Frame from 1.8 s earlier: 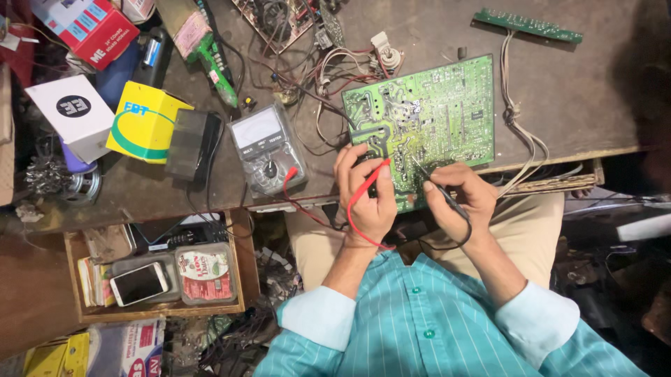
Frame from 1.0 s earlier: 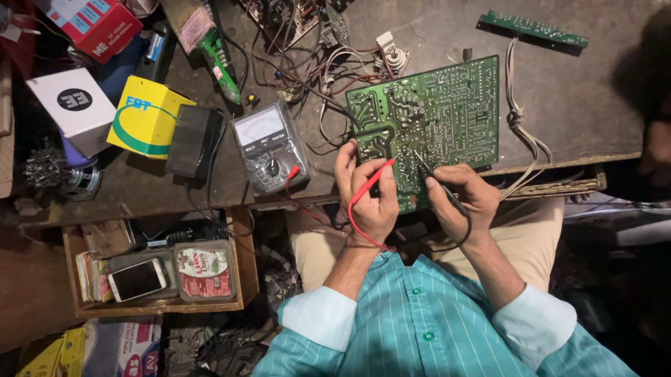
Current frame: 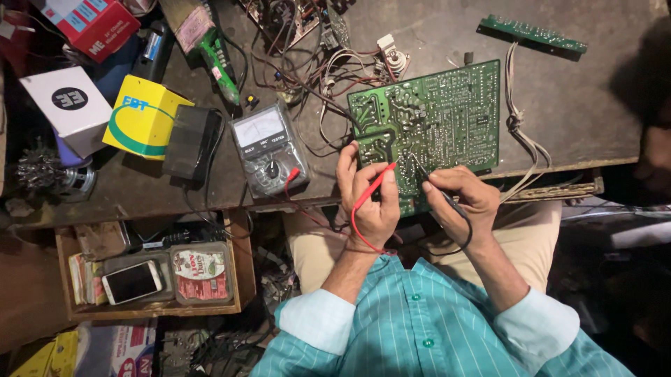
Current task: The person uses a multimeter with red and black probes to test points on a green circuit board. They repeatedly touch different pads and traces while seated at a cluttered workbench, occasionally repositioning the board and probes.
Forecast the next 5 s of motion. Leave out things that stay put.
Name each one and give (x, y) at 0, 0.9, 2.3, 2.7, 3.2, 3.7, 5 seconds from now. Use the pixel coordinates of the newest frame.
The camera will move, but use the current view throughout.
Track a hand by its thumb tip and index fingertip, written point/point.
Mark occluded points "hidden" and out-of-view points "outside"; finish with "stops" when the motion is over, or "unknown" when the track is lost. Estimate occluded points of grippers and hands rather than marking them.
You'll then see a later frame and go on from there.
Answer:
red multimeter probe: (375, 183) (376, 188) (381, 200) (434, 260) (479, 248) (502, 187) (482, 181)
black multimeter probe: (445, 195) (452, 197) (465, 203) (470, 235) (388, 236) (380, 172) (365, 182)
left hand: (390, 173)/(383, 164) (391, 177)/(385, 169) (393, 188)/(387, 179) (449, 233)/(436, 198) (414, 213)/(403, 197) (405, 158)/(398, 151) (387, 168)/(384, 160)
right hand: (428, 185)/(433, 179) (435, 186)/(442, 180) (446, 188)/(456, 178) (449, 225)/(452, 221) (463, 291)/(466, 219) (488, 174)/(470, 171) (472, 170)/(472, 153)

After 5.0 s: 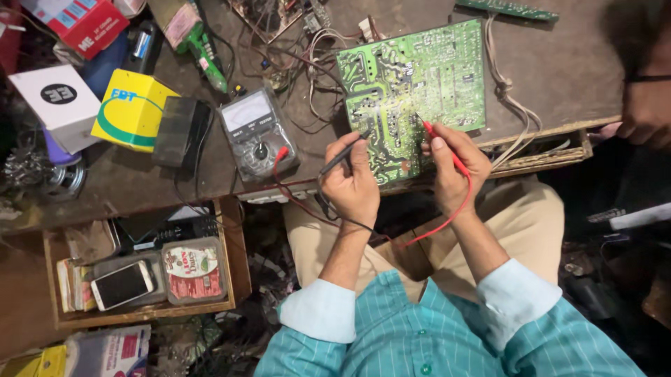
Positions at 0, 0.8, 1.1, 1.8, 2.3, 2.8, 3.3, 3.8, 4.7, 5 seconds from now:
red multimeter probe: (447, 150) (436, 154) (433, 151) (435, 157) (435, 158) (432, 158) (445, 160) (444, 161) (440, 163) (443, 167)
black multimeter probe: (342, 156) (364, 157) (363, 158) (363, 160) (364, 160) (363, 161) (359, 155) stops
left hand: (360, 141)/(357, 135) (381, 144)/(375, 134) (383, 144)/(377, 135) (382, 146)/(376, 136) (381, 147)/(375, 137) (383, 148)/(376, 140) (379, 141)/(371, 135) (377, 141)/(368, 135) (378, 145)/(373, 138) (378, 145)/(373, 138)
right hand: (437, 141)/(435, 126) (416, 139)/(427, 133) (414, 137)/(425, 128) (410, 136)/(417, 133) (408, 136)/(415, 132) (407, 136)/(414, 132) (416, 139)/(424, 138) (413, 139)/(422, 138) (413, 141)/(421, 141) (416, 144)/(424, 144)

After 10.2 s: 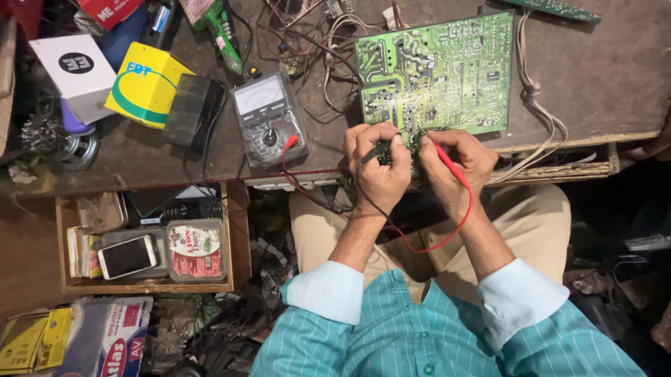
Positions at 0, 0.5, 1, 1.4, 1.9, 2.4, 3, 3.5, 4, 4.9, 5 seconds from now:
red multimeter probe: (450, 165) (466, 170) (460, 169) (458, 164) (457, 166) (454, 165) (453, 167) (475, 168) (480, 215) (476, 199) (482, 201)
black multimeter probe: (375, 152) (375, 152) (375, 152) (377, 151) (376, 151) (375, 152) (376, 152) (358, 156) (337, 179) (352, 207) (352, 208)
left hand: (398, 139)/(389, 132) (395, 140)/(388, 133) (396, 138)/(388, 130) (397, 138)/(387, 131) (396, 138)/(388, 130) (395, 138)/(387, 131) (396, 140)/(388, 133) (385, 140)/(377, 140) (355, 170)/(348, 159) (373, 199)/(367, 187) (375, 199)/(368, 187)
right hand: (426, 139)/(433, 135) (438, 141)/(446, 141) (433, 141)/(441, 139) (431, 139)/(438, 135) (430, 140)/(436, 137) (428, 141)/(434, 138) (428, 141)/(433, 140) (449, 143)/(456, 140) (460, 199)/(469, 191) (467, 185)/(467, 167) (475, 183)/(473, 165)

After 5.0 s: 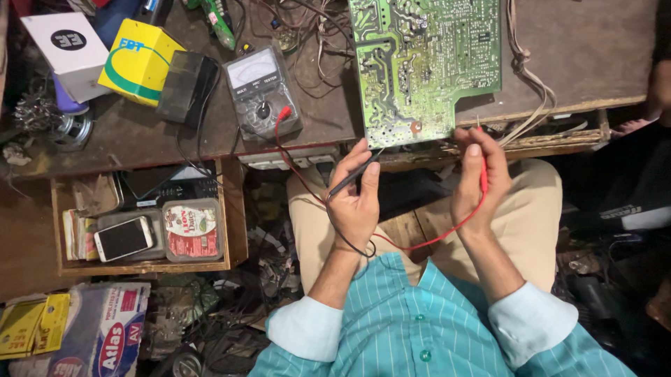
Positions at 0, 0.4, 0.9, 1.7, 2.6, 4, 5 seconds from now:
red multimeter probe: (483, 168) (498, 158) (527, 125) (521, 135) (460, 166) (421, 168) (426, 159)
black multimeter probe: (352, 177) (359, 168) (334, 137) (344, 148) (361, 163) (370, 166) (365, 158)
large green circuit board: (426, 51) (425, 43) (430, 21) (431, 24) (435, 53) stops
left hand: (375, 167)/(368, 155) (377, 159)/(370, 148) (361, 125)/(354, 108) (367, 135)/(363, 121) (379, 151)/(372, 140) (384, 155)/(378, 144) (382, 145)/(373, 136)
right hand: (477, 149)/(474, 132) (491, 137)/(488, 120) (519, 99)/(519, 74) (506, 113)/(514, 90) (451, 160)/(457, 133) (410, 157)/(417, 152) (412, 143)/(421, 141)

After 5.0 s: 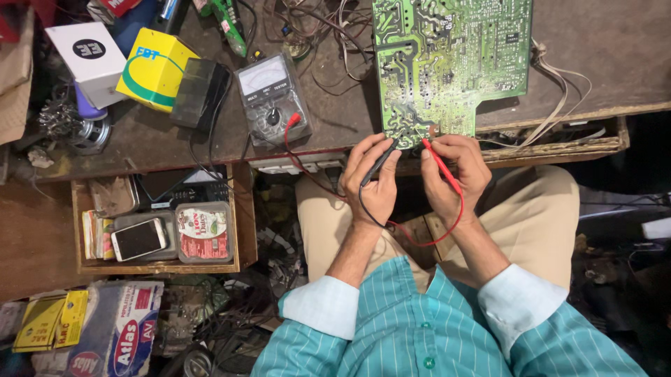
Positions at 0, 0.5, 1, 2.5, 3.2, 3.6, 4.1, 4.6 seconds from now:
red multimeter probe: (441, 165) (435, 168) (446, 167) hidden (454, 172) (445, 169) stops
black multimeter probe: (379, 163) (380, 165) (359, 168) (276, 203) (371, 160) stops
left hand: (396, 151)/(387, 141) (395, 151)/(388, 141) (375, 155)/(368, 145) (275, 182)/(288, 175) (394, 147)/(386, 141) stops
right hand: (427, 148)/(436, 147) (421, 152)/(430, 151) (433, 156)/(441, 150) (576, 205)/(586, 201) (439, 163)/(448, 153) (428, 158)/(436, 152) stops

